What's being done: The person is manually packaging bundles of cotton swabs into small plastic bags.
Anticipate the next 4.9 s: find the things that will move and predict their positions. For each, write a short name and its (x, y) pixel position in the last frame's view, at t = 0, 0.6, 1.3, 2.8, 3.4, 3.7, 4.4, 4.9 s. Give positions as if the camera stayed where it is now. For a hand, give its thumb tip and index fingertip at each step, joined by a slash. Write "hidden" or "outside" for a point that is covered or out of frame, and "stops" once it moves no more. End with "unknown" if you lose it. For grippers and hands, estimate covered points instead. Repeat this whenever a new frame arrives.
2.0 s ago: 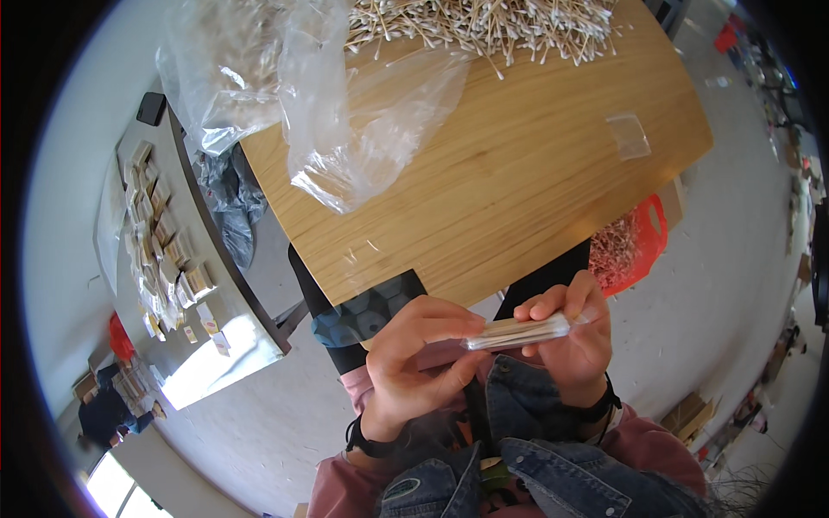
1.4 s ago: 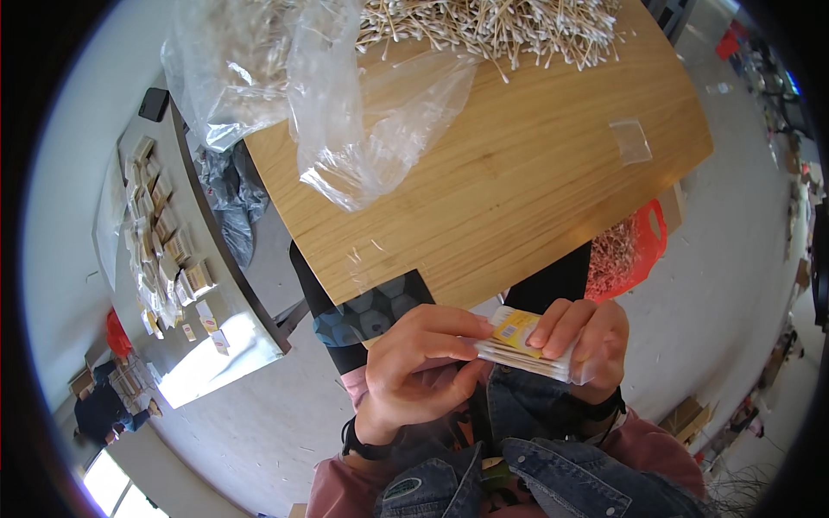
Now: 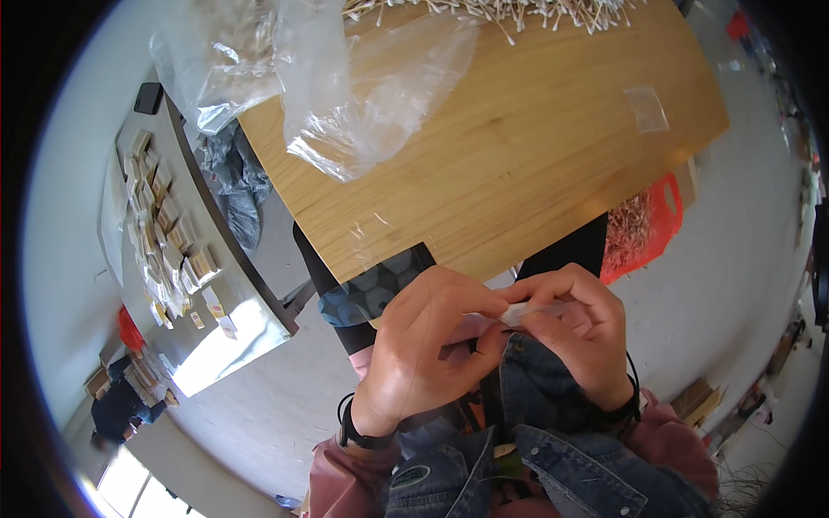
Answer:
small clear bag of cotton swabs with yellow label: (525, 315) (515, 305) (512, 316) (515, 318) (509, 323) (502, 323) (507, 317) (503, 325)
left hand: (489, 327)/(495, 304) (466, 327)/(468, 305) (468, 332)/(479, 309) (483, 333)/(491, 297) (472, 340)/(466, 291) (472, 332)/(458, 288) (474, 331)/(465, 293) (472, 340)/(455, 295)
right hand: (529, 317)/(531, 306) (555, 272)/(552, 277) (555, 289)/(550, 289) (509, 322)/(511, 313) (503, 323)/(508, 316) (505, 313)/(507, 308) (506, 311)/(511, 305) (502, 320)/(507, 315)

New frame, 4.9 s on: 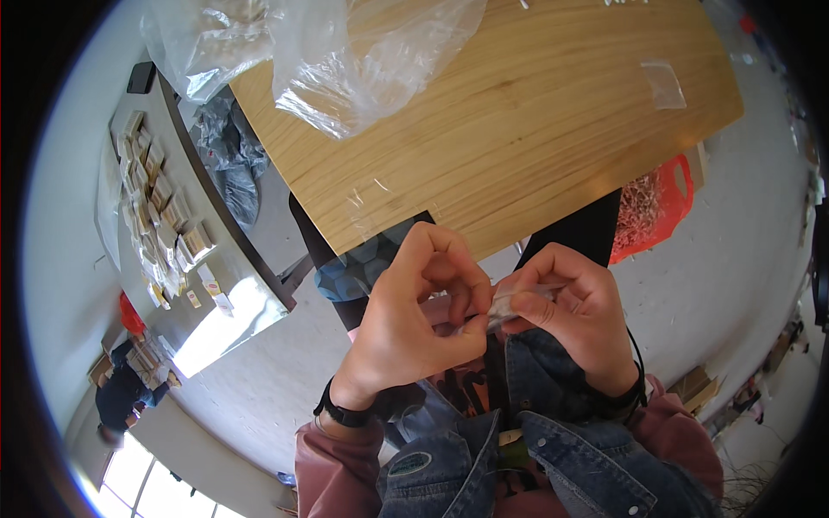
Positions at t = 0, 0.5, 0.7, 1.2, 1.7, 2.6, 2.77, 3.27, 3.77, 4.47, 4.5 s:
small clear bag of cotton swabs with yellow label: (513, 302) (507, 301) (511, 307) (509, 313) (501, 301) (495, 231) (489, 228) (491, 236) (486, 235) (481, 266) (483, 266)
left hand: (478, 317)/(461, 268) (480, 321)/(469, 281) (472, 325)/(473, 286) (472, 331)/(478, 293) (474, 318)/(453, 279) (493, 270)/(496, 264) (493, 269)/(490, 263) (505, 269)/(496, 261) (503, 263)/(491, 260) (430, 246)/(444, 207) (439, 249)/(450, 210)
right hand: (511, 296)/(517, 291) (507, 303)/(514, 292) (501, 312)/(504, 302) (497, 318)/(503, 307) (518, 291)/(522, 283) (507, 279)/(501, 252) (510, 270)/(503, 251) (518, 256)/(521, 250) (521, 247)/(521, 237) (551, 259)/(571, 255) (552, 260)/(573, 258)

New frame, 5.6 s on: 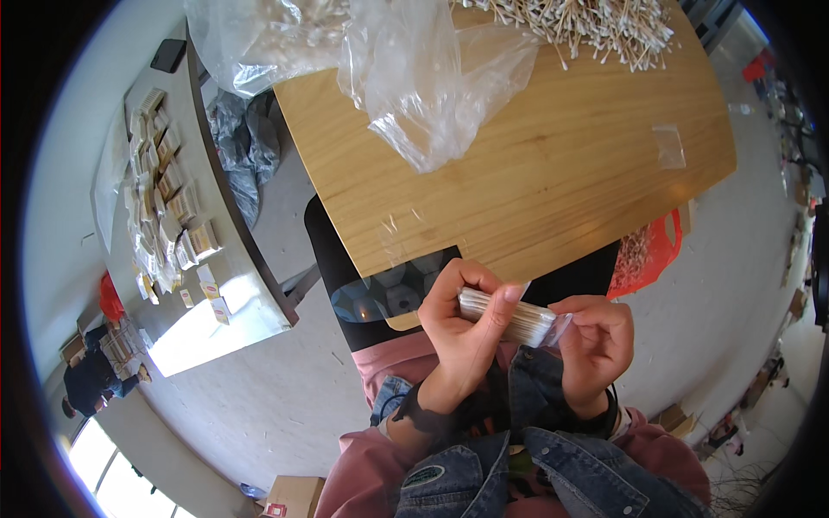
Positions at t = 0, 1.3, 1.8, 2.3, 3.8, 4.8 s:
small clear bag of cotton swabs with yellow label: (513, 319) (507, 328) (509, 328) (513, 330) (523, 346) (526, 346)
left hand: (511, 277)/(494, 289) (467, 246)/(482, 290) (472, 247)/(477, 283) (472, 252)/(478, 291) (520, 264)/(516, 309) (491, 259)/(505, 305)
right hand: (562, 322)/(579, 313) (542, 331)/(543, 311) (544, 322)/(547, 304) (545, 321)/(550, 307) (557, 361)/(549, 327) (563, 338)/(556, 326)

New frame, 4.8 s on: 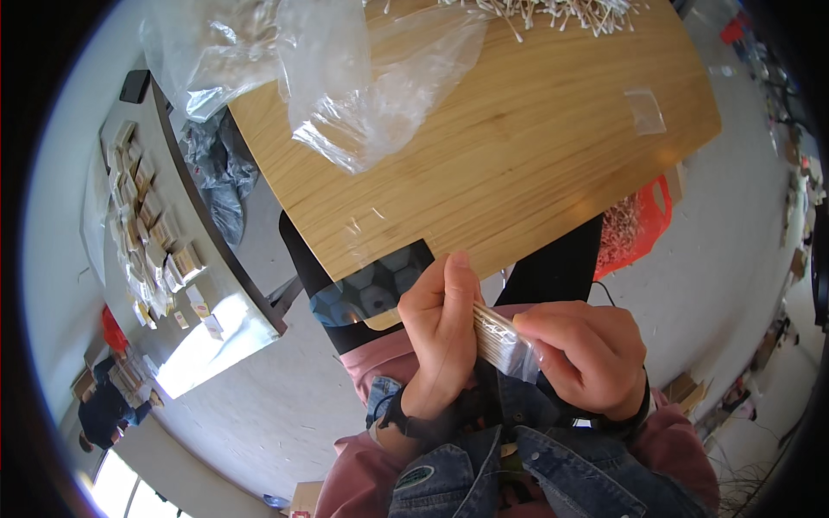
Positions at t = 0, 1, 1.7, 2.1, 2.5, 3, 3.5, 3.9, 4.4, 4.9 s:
small clear bag of cotton swabs with yellow label: (497, 339) (464, 317) (481, 241) (476, 233) (471, 234) (479, 243) (482, 243) (481, 234) (479, 248) (475, 248)
left hand: (452, 250)/(475, 296) (374, 285)/(431, 286) (465, 255)/(457, 221) (451, 253)/(439, 230) (454, 268)/(436, 242) (471, 258)/(464, 235) (468, 262)/(466, 247) (471, 244)/(468, 232) (471, 257)/(474, 253) (469, 251)/(460, 237)
right hand: (538, 327)/(525, 316) (507, 323)/(509, 303) (492, 248)/(486, 220) (492, 246)/(488, 233) (491, 249)/(486, 239) (492, 244)/(483, 232) (505, 245)/(498, 237) (510, 229)/(504, 222) (502, 248)/(496, 245) (495, 246)/(495, 240)

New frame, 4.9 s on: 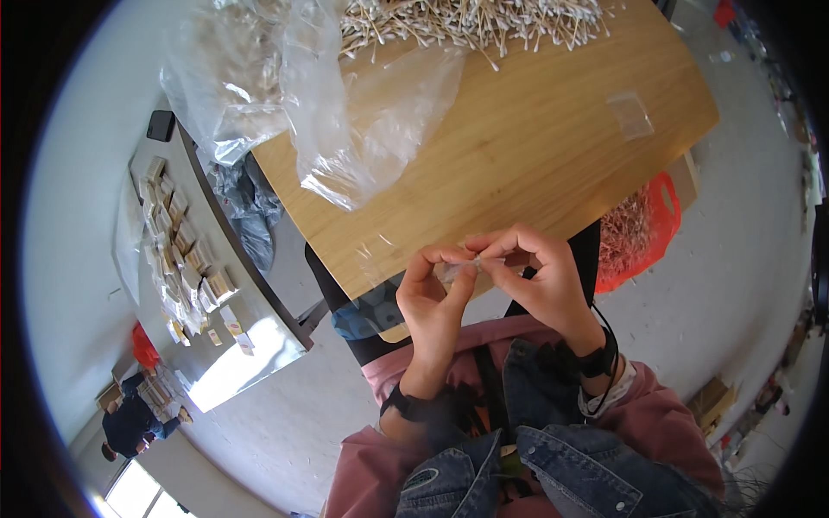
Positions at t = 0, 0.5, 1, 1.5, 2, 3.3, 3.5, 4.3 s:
small clear bag of cotton swabs with yellow label: (471, 264) (468, 263) (477, 259) (484, 387) (445, 446) (461, 445) (464, 441) (453, 414)
left hand: (468, 268)/(458, 256) (466, 280)/(463, 257) (471, 275)/(466, 258) (479, 363)/(473, 358) (428, 418)/(445, 415) (460, 419)/(482, 406) (462, 403)/(485, 396) (406, 397)/(431, 382)
right hand: (488, 262)/(488, 256) (488, 260)/(486, 253) (496, 262)/(495, 251) (491, 358)/(483, 352) (468, 491)/(437, 476) (470, 455)/(448, 455) (471, 458)/(447, 456) (454, 487)/(460, 386)

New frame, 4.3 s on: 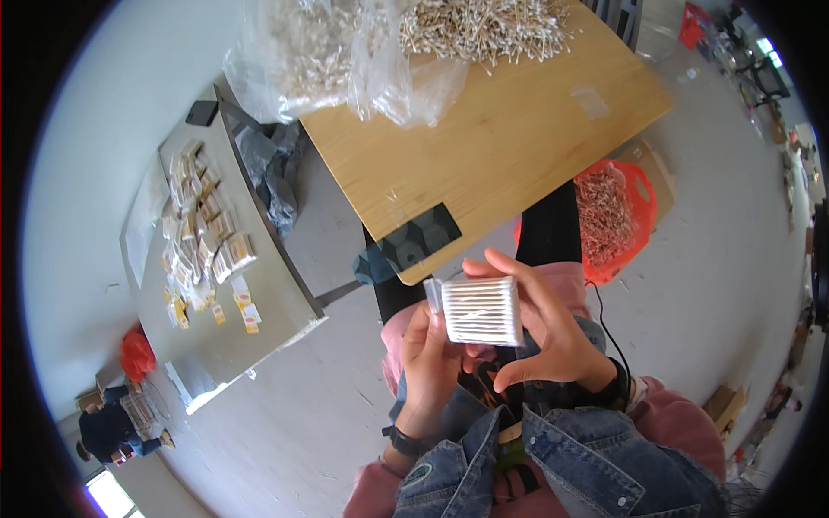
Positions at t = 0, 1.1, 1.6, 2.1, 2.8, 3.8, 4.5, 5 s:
small clear bag of cotton swabs with yellow label: (479, 311) (513, 292) (509, 287) (511, 286) (513, 286) (514, 281) (510, 283) (508, 286)
left hand: (429, 313)/(452, 302) (476, 303)/(472, 289) (482, 306)/(467, 286) (482, 307)/(474, 285) (487, 308)/(476, 283) (485, 304)/(473, 287) (492, 305)/(471, 282) (495, 307)/(470, 284)
right hand: (490, 389)/(486, 253) (493, 300)/(479, 270) (490, 299)/(484, 259) (492, 299)/(484, 256) (492, 301)/(483, 257) (494, 290)/(490, 252) (491, 298)/(485, 259) (490, 302)/(483, 262)

